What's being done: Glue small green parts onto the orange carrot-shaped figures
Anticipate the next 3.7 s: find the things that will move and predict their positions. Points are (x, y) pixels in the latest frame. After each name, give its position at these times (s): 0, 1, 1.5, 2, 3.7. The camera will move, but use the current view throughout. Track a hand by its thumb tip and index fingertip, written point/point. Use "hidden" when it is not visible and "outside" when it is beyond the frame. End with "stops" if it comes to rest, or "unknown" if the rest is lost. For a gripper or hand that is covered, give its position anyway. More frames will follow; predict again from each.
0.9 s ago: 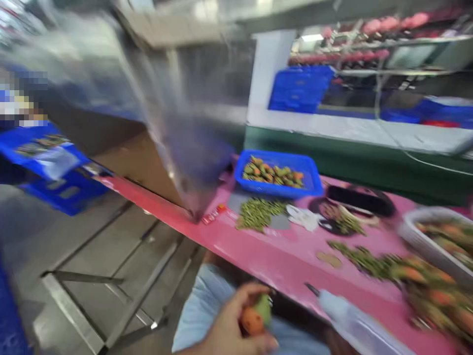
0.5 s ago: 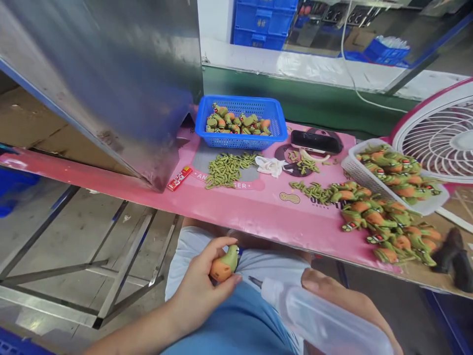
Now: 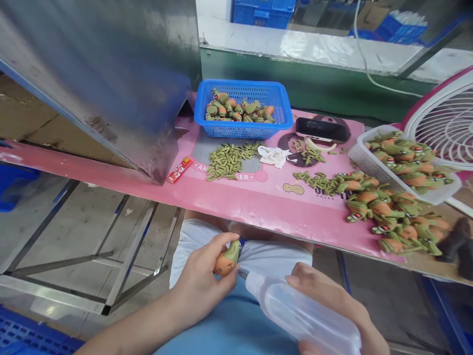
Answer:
orange and green carrot-shaped figure: (227, 259) (226, 260) (226, 260) (204, 241) (211, 259)
clear plastic glue bottle: (305, 316) (305, 316) (297, 310) hidden (295, 187)
left hand: (231, 265)/(239, 241) (230, 265)/(237, 240) (229, 265)/(238, 241) (216, 244)/(214, 224) (218, 271)/(224, 239)
right hand: (310, 341)/(288, 275) (307, 331)/(300, 279) (300, 321)/(290, 281) unknown

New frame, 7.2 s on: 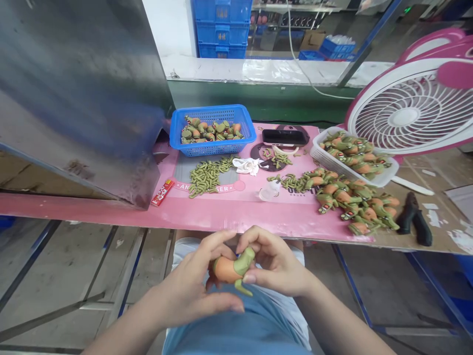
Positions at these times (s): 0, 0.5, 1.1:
left hand: (243, 299)/(237, 235) (241, 297)/(246, 273) (243, 292)/(246, 276)

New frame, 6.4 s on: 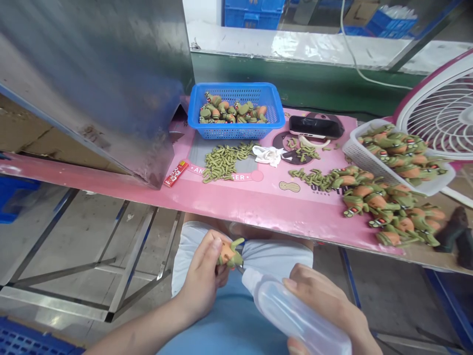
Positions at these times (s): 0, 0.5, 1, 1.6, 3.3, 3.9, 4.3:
orange and green carrot-shaped figure: (228, 255) (229, 255) (229, 255) hidden hidden hidden (222, 229)
clear plastic glue bottle: (297, 315) (295, 312) (294, 310) (271, 197) hidden hidden (264, 182)
small curved green part: (237, 243) (239, 242) (239, 243) hidden hidden hidden (228, 214)

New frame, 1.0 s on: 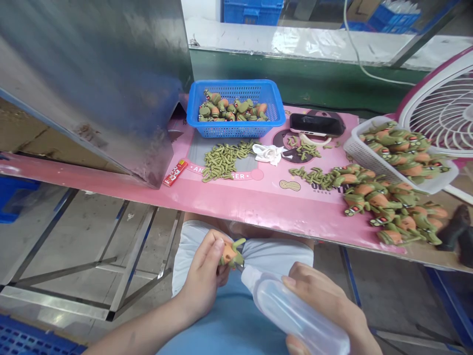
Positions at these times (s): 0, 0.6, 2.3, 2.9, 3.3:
orange and green carrot-shaped figure: (230, 254) hidden hidden hidden (222, 229)
clear plastic glue bottle: (296, 312) (272, 196) hidden hidden (265, 180)
small curved green part: (239, 243) hidden hidden hidden (229, 213)
right hand: (296, 327)/(285, 282) (268, 205)/(273, 192) unknown

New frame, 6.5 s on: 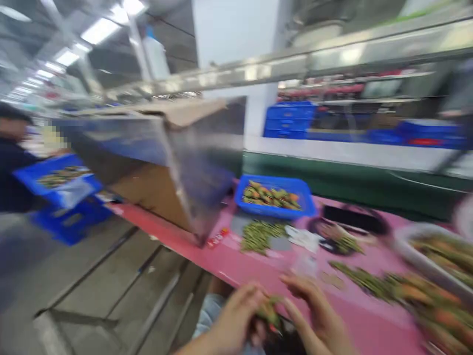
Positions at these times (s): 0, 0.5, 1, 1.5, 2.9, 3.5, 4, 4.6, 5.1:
orange and green carrot-shaped figure: (267, 312) (297, 306) (299, 310) (294, 308) hidden hidden hidden hidden hidden
clear plastic glue bottle: (304, 266) (304, 266) (304, 266) (304, 266) (304, 266) (306, 277) (313, 273) outside outside
small curved green part: (274, 300) (295, 291) (298, 295) (292, 294) hidden hidden hidden hidden hidden
orange and green carrot-shaped figure: hidden hidden hidden hidden hidden hidden (285, 186) (297, 338) (298, 354)
left hand: (266, 289)/(272, 301) (281, 291)/(295, 289) (291, 310)/(299, 289) (283, 306)/(294, 291) (266, 306)/(264, 284) (283, 190)/(281, 185) (291, 181)/(290, 180) (295, 334)/(297, 317) outside/(304, 335)
right hand: (294, 304)/(288, 285) (307, 326)/(303, 303) (305, 329)/(312, 310) (303, 325)/(303, 307) (353, 293)/(363, 281) (303, 282)/(304, 265) (307, 276)/(309, 262) outside/(408, 344) outside

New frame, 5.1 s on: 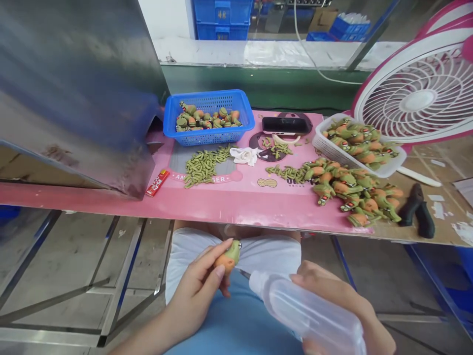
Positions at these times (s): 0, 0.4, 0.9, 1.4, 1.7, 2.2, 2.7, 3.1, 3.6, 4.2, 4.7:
clear plastic glue bottle: (307, 312) (289, 304) (282, 300) (284, 296) (284, 295) (281, 293) (276, 270) (272, 189) stops
orange and green carrot-shaped figure: (228, 257) (224, 256) (225, 255) (224, 254) (224, 254) (225, 254) (218, 245) (188, 225) (176, 241) (191, 262) (188, 260)
left hand: (226, 263)/(234, 240) (224, 264)/(234, 240) (224, 263)/(233, 238) (221, 261)/(231, 237) (222, 261)/(233, 238) (223, 263)/(233, 237) (215, 248)/(223, 227) (184, 226)/(190, 212) (169, 244)/(180, 228) (181, 264)/(198, 245) (180, 262)/(195, 246)
right hand: (309, 342)/(295, 283) (296, 324)/(283, 278) (283, 311)/(275, 278) (286, 310)/(280, 280) (285, 304)/(278, 276) (282, 300)/(275, 276) (275, 274)/(270, 253) (264, 196)/(278, 189) (228, 211)/(228, 208) (188, 193)/(185, 189) (186, 196)/(187, 199)

